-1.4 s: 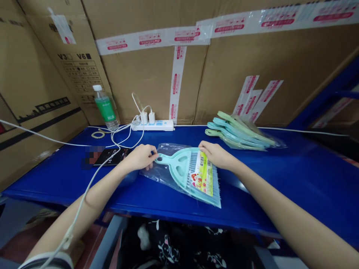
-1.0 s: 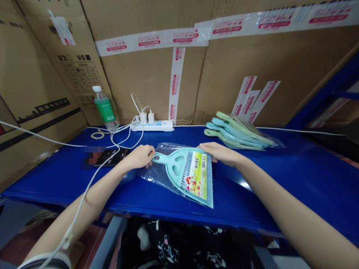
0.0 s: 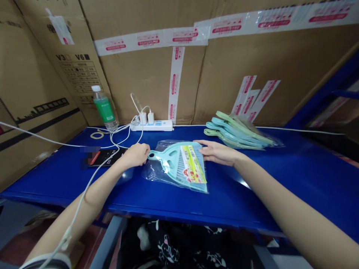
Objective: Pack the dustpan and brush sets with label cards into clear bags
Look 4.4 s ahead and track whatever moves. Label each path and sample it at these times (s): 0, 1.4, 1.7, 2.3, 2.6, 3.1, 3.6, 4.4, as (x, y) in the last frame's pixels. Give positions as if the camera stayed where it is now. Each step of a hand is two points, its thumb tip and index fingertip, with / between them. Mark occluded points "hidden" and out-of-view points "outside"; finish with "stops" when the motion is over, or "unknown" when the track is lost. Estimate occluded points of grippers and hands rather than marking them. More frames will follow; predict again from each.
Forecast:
left hand: (146, 152)/(147, 160) (141, 149)/(141, 153) stops
right hand: (196, 151)/(189, 142) (198, 169)/(212, 176) (194, 176)/(205, 183) (196, 156)/(193, 153) (198, 153)/(191, 148) (199, 153)/(191, 143) (196, 154)/(190, 144) (189, 157)/(185, 149)

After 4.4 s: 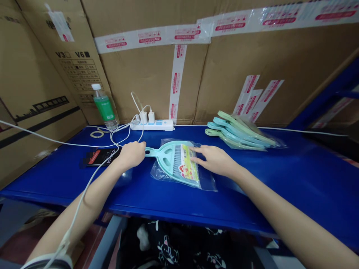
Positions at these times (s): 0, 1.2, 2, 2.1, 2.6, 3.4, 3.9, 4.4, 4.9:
light blue dustpan and brush set: (174, 160) (173, 160) (181, 154) (180, 153) (181, 154) (182, 157) stops
left hand: (141, 149)/(141, 150) (170, 162)/(170, 160) (161, 162)/(166, 168) (161, 160)/(164, 165) (170, 178)/(173, 176) (163, 179)/(163, 184) (165, 191)/(170, 187) (164, 182)/(167, 187) (169, 170)/(167, 174)
right hand: (190, 157)/(186, 149) (199, 148)/(197, 146) (214, 152)/(208, 155) (204, 149)/(203, 153) (197, 163)/(198, 154) (200, 176)/(197, 141) (202, 178)/(194, 143) (202, 181)/(195, 144) (202, 181)/(199, 178)

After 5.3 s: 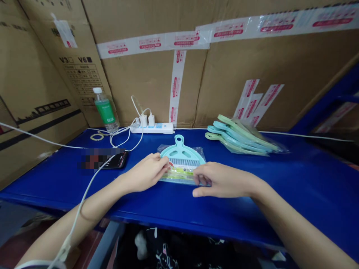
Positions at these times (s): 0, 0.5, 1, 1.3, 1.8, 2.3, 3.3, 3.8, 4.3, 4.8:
left hand: (168, 167)/(164, 173) (167, 171)/(166, 175) (165, 168)/(163, 172) (159, 166)/(166, 167) (170, 170)/(183, 171) (163, 166)/(174, 171) (155, 161)/(157, 169) (167, 173)/(180, 170) (159, 165)/(169, 170) (152, 160)/(158, 167)
right hand: (192, 193)/(202, 189) (195, 179)/(198, 177) (197, 170)/(202, 171) (203, 172)/(202, 170) (187, 166)/(187, 167) (200, 170)/(200, 166) (204, 171)/(204, 163) (183, 167)/(187, 163) (200, 168)/(203, 164) (206, 172)/(206, 166)

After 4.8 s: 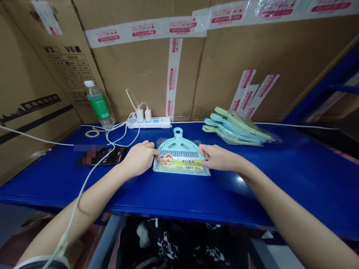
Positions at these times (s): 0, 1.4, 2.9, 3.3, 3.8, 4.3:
left hand: (149, 154)/(156, 161) (158, 154)/(154, 155) (158, 158)/(156, 156) (155, 162)/(158, 158) stops
right hand: (203, 163)/(203, 158) (195, 162)/(200, 154) (197, 162)/(200, 160) (200, 164)/(200, 159) (203, 165)/(197, 159) (198, 161)/(197, 156)

